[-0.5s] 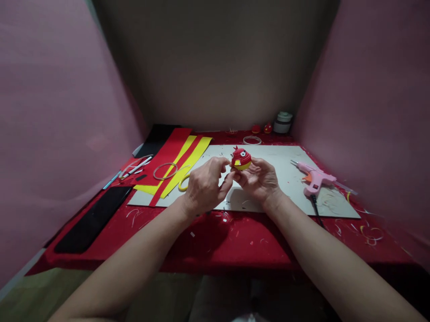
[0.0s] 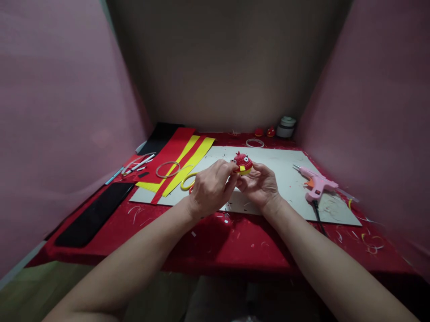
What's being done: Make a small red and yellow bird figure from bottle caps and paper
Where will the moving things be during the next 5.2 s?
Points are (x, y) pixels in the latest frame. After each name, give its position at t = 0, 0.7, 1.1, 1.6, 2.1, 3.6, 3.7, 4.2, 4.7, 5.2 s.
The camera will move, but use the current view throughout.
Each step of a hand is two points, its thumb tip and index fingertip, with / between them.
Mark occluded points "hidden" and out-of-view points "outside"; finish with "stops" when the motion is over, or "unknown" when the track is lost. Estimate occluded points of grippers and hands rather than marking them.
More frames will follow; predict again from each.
left hand: (236, 174)/(239, 172) (235, 173)/(236, 173) (235, 175)/(233, 175) (233, 177)/(230, 179) (234, 177)/(233, 173) (225, 168)/(219, 161) (230, 169)/(222, 161) (235, 173)/(225, 159) (229, 170)/(230, 168) (227, 170)/(229, 173)
right hand: (253, 164)/(243, 158) (248, 165)/(242, 160) (247, 165)/(240, 160) (244, 167)/(238, 161) (247, 165)/(241, 162) (253, 165)/(241, 161) (252, 166)/(240, 162) (250, 166)/(240, 159) (243, 166)/(239, 160) (241, 168)/(239, 161)

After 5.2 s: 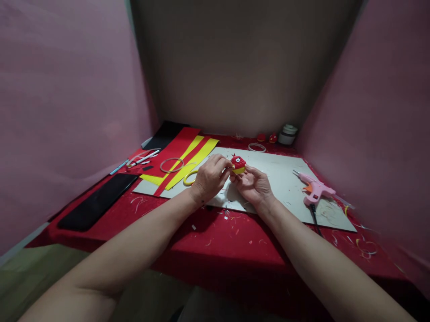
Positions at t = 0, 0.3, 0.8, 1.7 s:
left hand: (230, 167)/(232, 170) (230, 168)/(232, 171) (230, 169)/(232, 170) (225, 169)/(224, 155)

